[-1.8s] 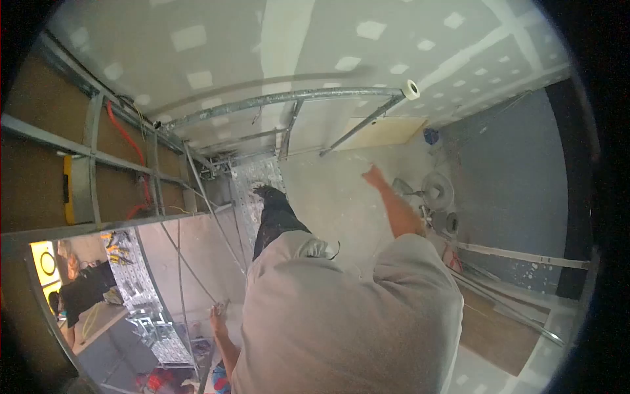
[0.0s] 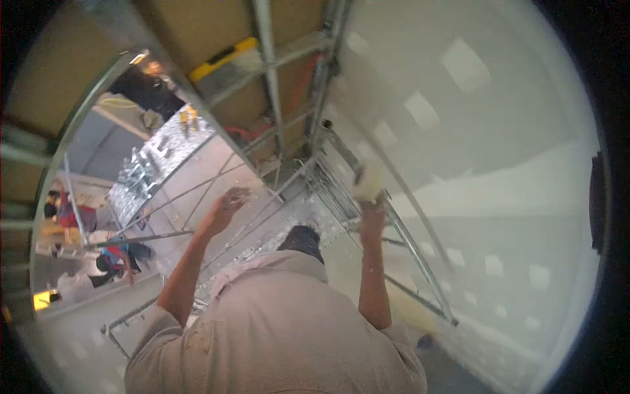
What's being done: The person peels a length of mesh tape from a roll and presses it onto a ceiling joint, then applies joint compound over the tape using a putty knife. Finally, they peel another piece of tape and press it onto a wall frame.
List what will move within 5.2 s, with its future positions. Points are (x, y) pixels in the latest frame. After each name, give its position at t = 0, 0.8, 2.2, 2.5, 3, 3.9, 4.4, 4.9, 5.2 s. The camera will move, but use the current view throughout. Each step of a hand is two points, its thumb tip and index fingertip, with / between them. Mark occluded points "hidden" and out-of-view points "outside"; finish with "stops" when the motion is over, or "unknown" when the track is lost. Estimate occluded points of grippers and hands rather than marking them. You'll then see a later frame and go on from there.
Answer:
roll of white mesh tape: (368, 182) (123, 256) (109, 272) (108, 269) (111, 279) (107, 272) (102, 269) (99, 268) (98, 265)
left hand: (242, 203)/(244, 193) (142, 270)/(108, 247) (125, 285)/(118, 280) (125, 287)/(117, 282) (119, 289)/(117, 287) (113, 285)/(113, 282) (112, 287)/(110, 285) stops
right hand: (363, 210)/(373, 194) (153, 265)/(133, 243) (133, 277)/(109, 252) (132, 277)/(111, 252) (127, 284)/(108, 257) (131, 277)/(108, 254) (130, 273)/(106, 248) (126, 271)/(103, 249) (126, 268)/(105, 246)

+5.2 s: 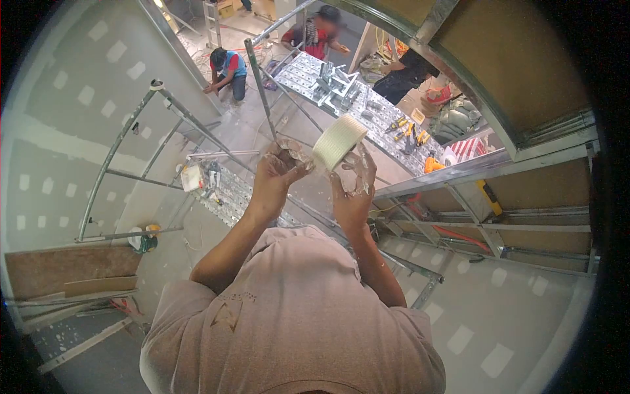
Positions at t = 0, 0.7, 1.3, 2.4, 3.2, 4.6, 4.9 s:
roll of white mesh tape: (340, 142) (337, 139) (333, 141) (331, 150) (327, 161) (315, 154) (315, 156)
left hand: (306, 164)/(300, 150) (302, 165)/(300, 145) (300, 162)/(298, 139) (315, 168)/(303, 121) (312, 139)/(316, 129) (321, 175)/(278, 121) (322, 186)/(285, 121)
right hand: (331, 173)/(360, 147) (334, 173)/(356, 144) (332, 172)/(357, 141) (335, 177)/(350, 142) (339, 175)/(345, 141) (338, 182)/(340, 161) (339, 186)/(344, 160)

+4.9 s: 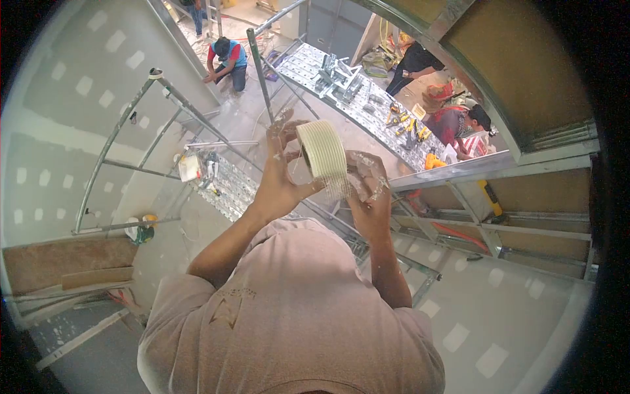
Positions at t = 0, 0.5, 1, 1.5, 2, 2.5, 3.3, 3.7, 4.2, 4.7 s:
roll of white mesh tape: (321, 151) (320, 145) (314, 144) (320, 182) stops
left hand: (328, 182)/(291, 113) (329, 176)/(295, 117) (326, 176)/(289, 117) (315, 152)/(331, 150) (325, 160)/(324, 164) (323, 164)/(328, 168) (328, 166)/(318, 150) (332, 163)/(324, 158) (329, 158)/(320, 159) (333, 166)/(320, 162)
right hand: (345, 182)/(351, 156) (350, 172)/(355, 161) (342, 174)/(354, 160) (352, 177)/(354, 164) (350, 184)/(355, 174) (353, 186)/(356, 178) (354, 187)/(357, 179) (355, 188)/(356, 180) (353, 187)/(354, 182) (354, 190)/(353, 186)

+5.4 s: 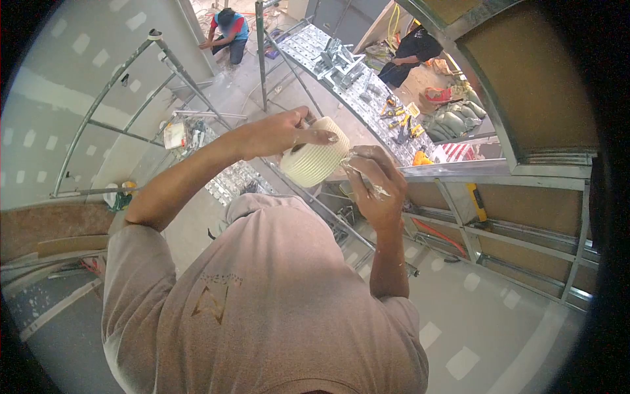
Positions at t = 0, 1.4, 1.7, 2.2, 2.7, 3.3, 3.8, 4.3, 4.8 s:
roll of white mesh tape: (314, 154) (319, 149) (327, 146) (337, 125) (319, 116) (309, 114) stops
left hand: (333, 139)/(312, 133) (335, 137)/(316, 124) (337, 141)/(325, 121) (334, 158)/(327, 95) (330, 151)/(304, 91) (321, 145)/(284, 101) (317, 143)/(280, 104) stops
right hand: (351, 169)/(353, 160) (360, 163)/(363, 155) (362, 162)/(369, 152) (366, 160)/(371, 151) (368, 151)/(369, 138) (351, 144)/(353, 137) (351, 141)/(348, 133) (340, 139)/(338, 135) (340, 138)/(348, 134)

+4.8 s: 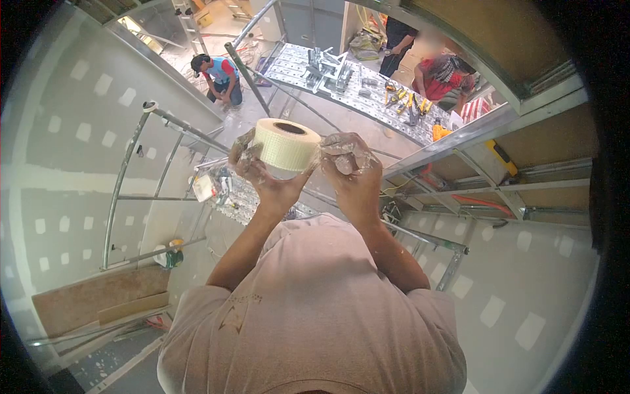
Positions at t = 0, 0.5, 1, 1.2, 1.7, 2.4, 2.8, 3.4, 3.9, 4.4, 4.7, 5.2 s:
left hand: (310, 167)/(259, 143) (313, 162)/(261, 141) (315, 162)/(260, 138) (316, 164)/(260, 137) (317, 169)/(267, 137) (320, 173)/(275, 141) (321, 170)/(274, 136) (321, 166)/(272, 133) (323, 166)/(269, 131) unknown
right hand: (322, 155)/(328, 148) (322, 147)/(334, 131) (322, 147)/(336, 130) (322, 149)/(335, 128) (320, 156)/(340, 125) (331, 152)/(348, 128) (333, 153)/(345, 133) (335, 157)/(339, 142) (333, 157)/(342, 143) (324, 149)/(331, 131) (326, 149)/(328, 138) (327, 146)/(329, 138)

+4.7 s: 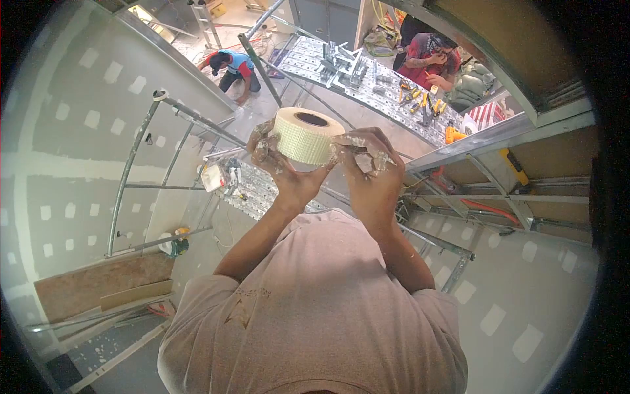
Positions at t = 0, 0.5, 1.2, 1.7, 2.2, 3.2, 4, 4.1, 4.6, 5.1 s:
left hand: (335, 163)/(281, 128) (336, 165)/(284, 130) (338, 154)/(281, 131) (339, 156)/(279, 129) (337, 156)/(271, 136) (335, 154)/(269, 136) (335, 154)/(263, 138) (336, 153)/(265, 135) (335, 154)/(275, 133) (334, 154)/(283, 134)

